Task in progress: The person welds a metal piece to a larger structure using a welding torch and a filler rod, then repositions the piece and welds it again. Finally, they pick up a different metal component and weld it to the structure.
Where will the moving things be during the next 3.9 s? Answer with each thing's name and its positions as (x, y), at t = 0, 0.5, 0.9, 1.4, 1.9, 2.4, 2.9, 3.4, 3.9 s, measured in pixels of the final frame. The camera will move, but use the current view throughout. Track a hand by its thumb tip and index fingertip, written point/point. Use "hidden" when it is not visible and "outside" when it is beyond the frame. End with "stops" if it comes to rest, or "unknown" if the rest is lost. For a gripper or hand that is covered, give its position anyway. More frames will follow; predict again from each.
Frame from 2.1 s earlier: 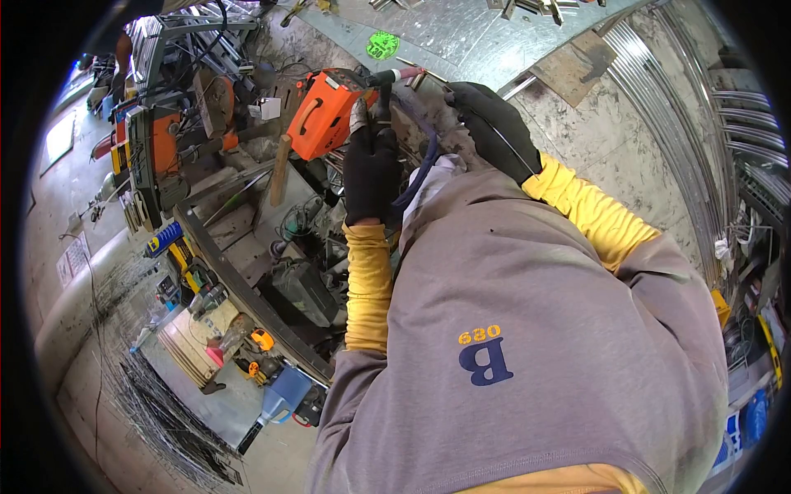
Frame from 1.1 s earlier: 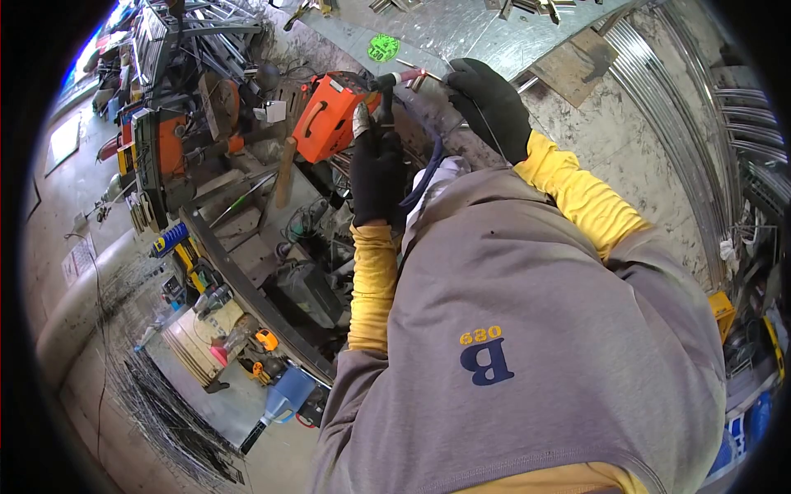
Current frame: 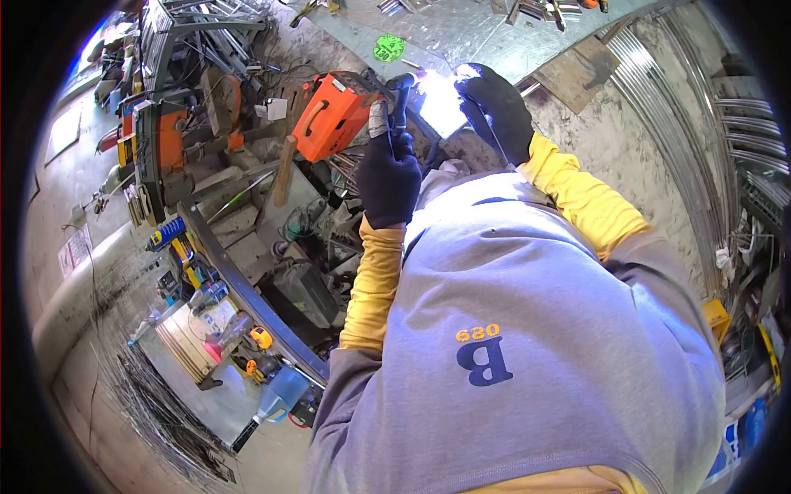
TIG welding torch with pink nozzle: (399, 106) (325, 166) (333, 199) (332, 123) (373, 124) (393, 81) (390, 102) (390, 60) (403, 9)
thin filler rod: (488, 121) (523, 105) (537, 124) (506, 98) (540, 179) (572, 179) (584, 168) (587, 173) (580, 173)
steel plate bracket with tube socket: (423, 77) (423, 77) (423, 77) (423, 77) (423, 77) (435, 64) (436, 65) (436, 28) outside
left hand: (404, 135)/(394, 129) (354, 179)/(338, 167) (348, 199)/(356, 196) (342, 147)/(340, 129) (361, 142)/(367, 113) (382, 101)/(384, 74) (379, 123)/(384, 93) (383, 86)/(379, 79) (402, 29)/(399, 27)
right hand: (465, 99)/(458, 85) (500, 85)/(485, 66) (504, 96)/(495, 77) (472, 80)/(473, 58) (527, 149)/(540, 134) (560, 133)/(570, 122) (571, 127)/(577, 113) (576, 137)/(582, 122) (568, 139)/(577, 123)

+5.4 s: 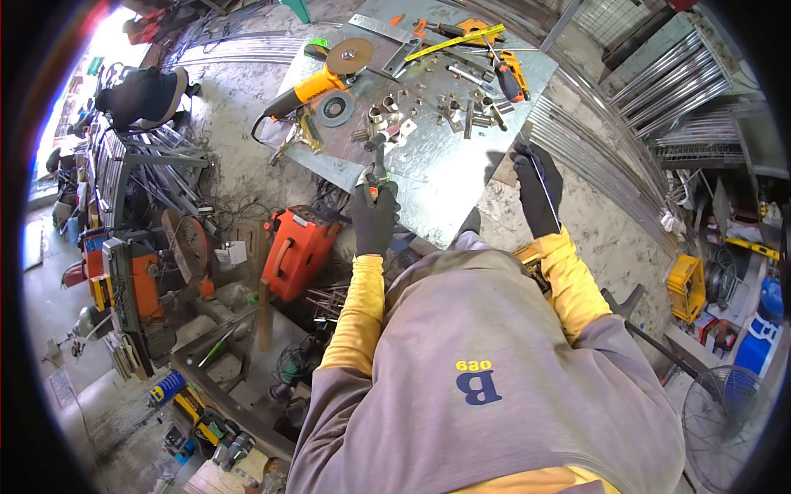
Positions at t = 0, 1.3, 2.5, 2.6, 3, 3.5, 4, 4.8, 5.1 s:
TIG welding torch with pink nozzle: (378, 162) (357, 166) stops
thin filler rod: (541, 183) (436, 178) (442, 168) (441, 167) (442, 167) (450, 139) (460, 118) (483, 160) (454, 174)
steel plate bracket with tube socket: (451, 111) (451, 111) (451, 111) (451, 111) (451, 111) (451, 111) (443, 107) (444, 168) (432, 181)
left hand: (389, 187)/(385, 186) (364, 182)/(369, 184) stops
right hand: (521, 161)/(520, 147) (454, 162)/(434, 170) (477, 152)/(449, 161) (477, 153)/(446, 160) (475, 152)/(443, 161) (498, 133)/(466, 138) (444, 112)/(447, 97) (460, 161)/(450, 153) (450, 179)/(437, 166)

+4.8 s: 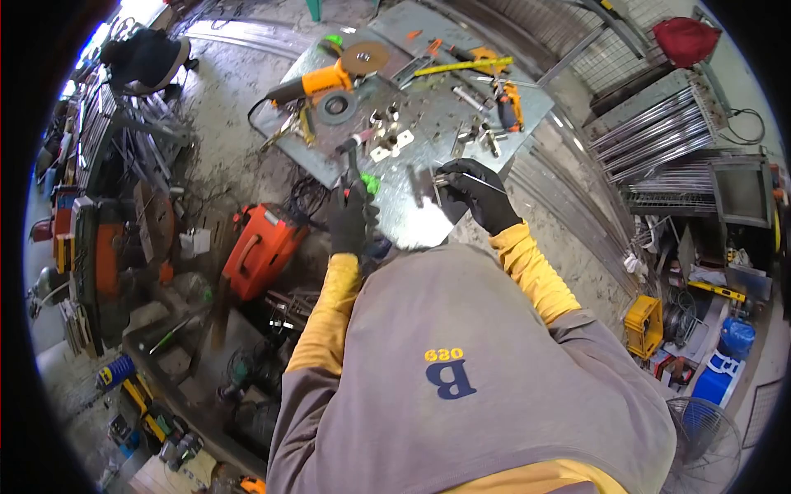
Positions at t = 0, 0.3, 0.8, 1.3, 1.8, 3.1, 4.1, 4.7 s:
TIG welding torch with pink nozzle: (351, 164) (352, 164) (351, 164) (353, 163) (352, 164) (346, 168) (345, 168) (332, 236)
thin filler rod: (476, 180) (448, 189) (451, 199) (451, 221) (448, 232) (435, 186) (420, 214) (466, 267)
steel plate bracket with tube socket: (436, 183) (425, 193) (420, 205) (408, 211) (412, 212) (404, 173) (396, 198) (405, 205)
left hand: (359, 184)/(362, 188) (359, 184)/(362, 189) (359, 185)/(362, 189) (360, 186)/(361, 189) (359, 186)/(362, 188) (356, 188)/(358, 191) (352, 188)/(356, 192) (341, 269)/(330, 247)
right hand: (454, 178)/(445, 169) (444, 193)/(433, 179) (438, 203)/(427, 192) (427, 217)/(418, 202) (429, 224)/(428, 201) (416, 178)/(410, 166) (405, 209)/(398, 194) (447, 237)/(438, 219)

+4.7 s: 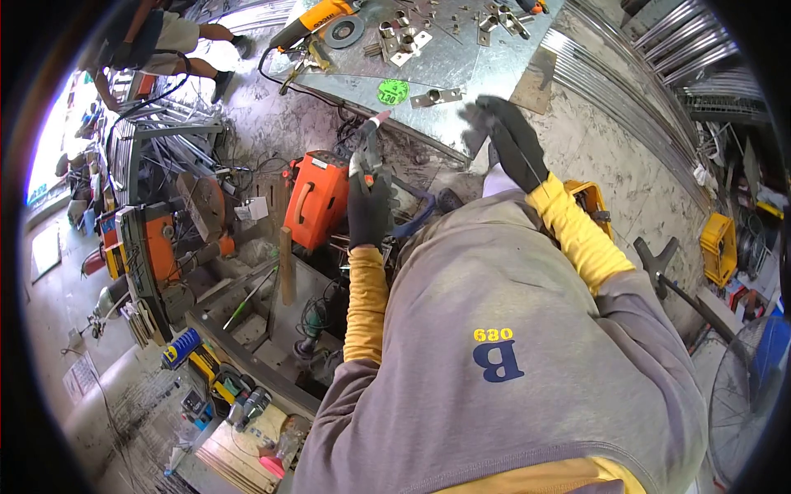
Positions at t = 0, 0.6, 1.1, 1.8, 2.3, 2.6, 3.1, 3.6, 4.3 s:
TIG welding torch with pink nozzle: (368, 148) (390, 140) (392, 122) (390, 135) (387, 136) (388, 137) (399, 137) stops
thin filler rod: (522, 153) (444, 93) (465, 112) (482, 151) (477, 149) (480, 152) (483, 157) stops
left hand: (383, 179)/(369, 161) (390, 169)/(380, 150) (388, 155)/(380, 130) (390, 165)/(391, 160) (388, 164)/(385, 161) (394, 169)/(391, 166) (415, 181)/(412, 172) (407, 174)/(406, 172) (413, 187)/(408, 175)
right hand: (492, 122)/(477, 105) (449, 86)/(432, 76) (448, 109)/(439, 92) (460, 147)/(455, 131) (456, 142)/(449, 125) (458, 143)/(452, 127) stops

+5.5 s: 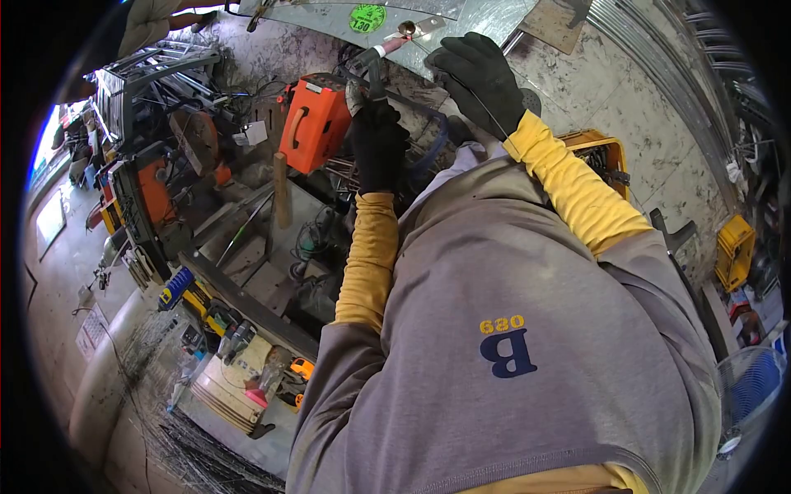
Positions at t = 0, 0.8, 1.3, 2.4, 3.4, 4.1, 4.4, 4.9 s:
TIG welding torch with pink nozzle: (373, 77) (376, 75) (349, 87) (348, 71) (394, 91) (398, 89) stops
thin filler rod: (472, 95) (476, 89) (537, 43) (476, 35) (474, 67) (484, 69) (466, 52) (472, 58)
left hand: (397, 126)/(391, 106) (389, 111)/(384, 101) (362, 124)/(357, 112) (349, 99)/(340, 79) (413, 110)/(410, 102) (421, 106)/(411, 100) (419, 97)/(407, 97) (438, 107)/(392, 98)
right hand: (445, 76)/(435, 60) (447, 69)/(436, 57) (503, 24)/(488, 4) (460, 36)/(448, 21) (462, 68)/(435, 52) (468, 68)/(437, 51) (465, 67)/(438, 52) (464, 65)/(451, 54)

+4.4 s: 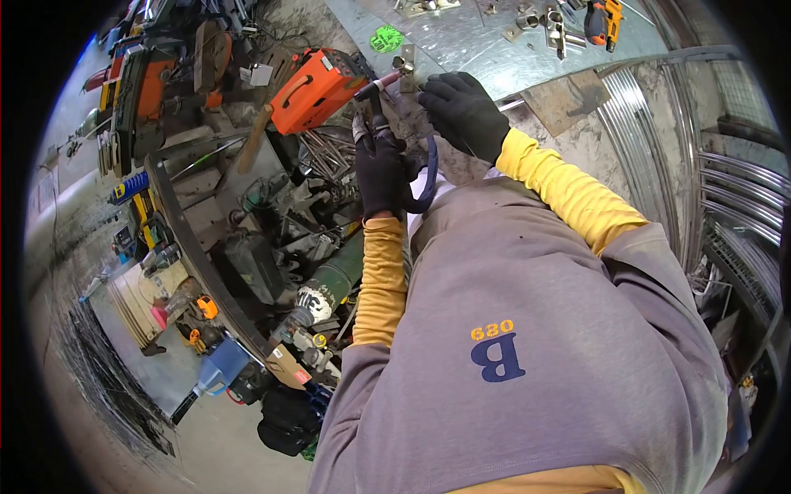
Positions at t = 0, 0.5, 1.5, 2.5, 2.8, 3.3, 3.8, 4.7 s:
TIG welding torch with pink nozzle: (376, 110) (377, 112) (380, 111) (377, 111) (378, 111) (378, 114) (346, 156) (359, 159)
thin filler rod: (442, 105) (444, 112) (446, 126) (451, 126) (452, 126) (451, 122) (521, 79) (477, 54)
left hand: (385, 126)/(379, 120) (398, 139)/(368, 115) (394, 134)/(388, 132) (391, 133)/(383, 130) (394, 138)/(368, 121) (386, 146)/(362, 123) (376, 167)/(373, 162) (381, 171)/(374, 165)
right hand: (435, 116)/(419, 97) (434, 115)/(428, 103) (435, 116)/(420, 97) (436, 116)/(418, 94) (433, 113)/(420, 95) (439, 119)/(425, 100) (491, 69)/(482, 50) (453, 55)/(442, 41)

